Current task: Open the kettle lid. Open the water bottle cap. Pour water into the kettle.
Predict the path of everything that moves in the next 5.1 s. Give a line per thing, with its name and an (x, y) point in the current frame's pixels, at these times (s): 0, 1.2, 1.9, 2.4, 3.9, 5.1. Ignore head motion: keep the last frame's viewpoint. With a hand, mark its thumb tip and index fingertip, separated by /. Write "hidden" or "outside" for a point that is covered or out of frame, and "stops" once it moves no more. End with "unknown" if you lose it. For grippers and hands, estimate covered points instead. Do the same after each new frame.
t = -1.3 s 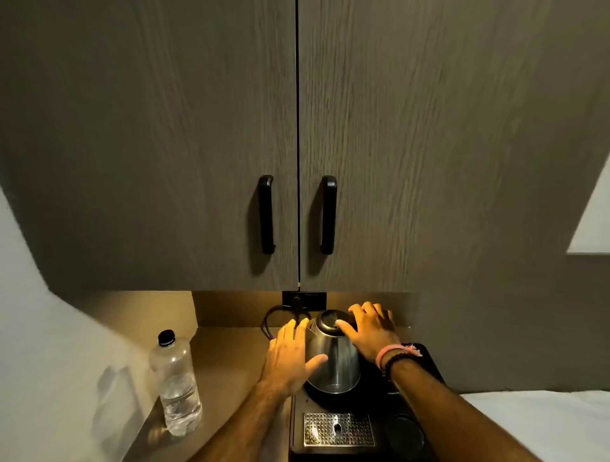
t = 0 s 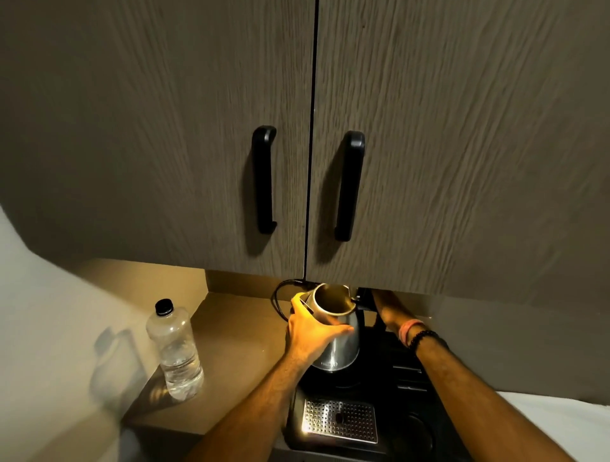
stainless steel electric kettle: (334, 333) (249, 364) stops
clear plastic water bottle: (176, 352) (176, 352) (175, 354) (173, 344) (169, 375) (177, 371)
black bottle cap: (164, 307) (164, 307) (160, 305) (199, 379) (203, 408) (203, 408)
left hand: (354, 332)/(311, 295) (220, 327)/(207, 323) (184, 300)/(165, 301) (213, 377)/(204, 369) (207, 371)/(198, 327) (203, 380)/(197, 332)
right hand: (367, 280)/(358, 291) (275, 326)/(271, 302) (266, 319)/(280, 294) (269, 324)/(276, 296) (263, 314)/(279, 295) (264, 315)/(279, 296)

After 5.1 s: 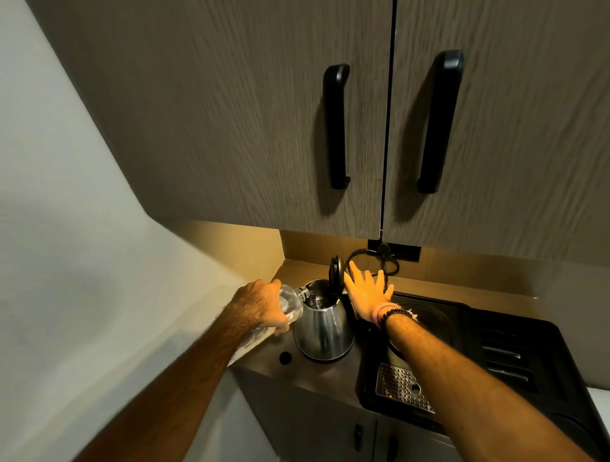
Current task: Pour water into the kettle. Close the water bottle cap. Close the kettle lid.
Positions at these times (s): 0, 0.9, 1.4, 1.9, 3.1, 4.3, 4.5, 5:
stainless steel electric kettle: (323, 324) (323, 324) (323, 324) (323, 324) (323, 324) (327, 324) (328, 324) (331, 314)
black kettle lid: (335, 275) (335, 275) (335, 275) (335, 275) (335, 275) (321, 292) (320, 293) (325, 284)
clear plastic water bottle: (261, 324) (252, 322) (257, 313) (256, 312) (257, 315) (251, 312) stops
black bottle cap: (285, 358) (285, 358) (285, 358) (287, 360) (241, 272) stops
left hand: (283, 334)/(276, 292) (280, 308)/(252, 282) (278, 298)/(236, 286) (284, 365)/(285, 356) (252, 269)/(242, 266) (326, 311)/(303, 280) (327, 311)/(301, 280) (342, 317)/(294, 280)
right hand: (338, 281)/(352, 263) (336, 281)/(351, 263) (339, 282)/(352, 264) (339, 284)/(350, 264) (340, 279)/(352, 263) (333, 296)/(347, 280) (344, 306)/(345, 288) (356, 297)/(356, 282)

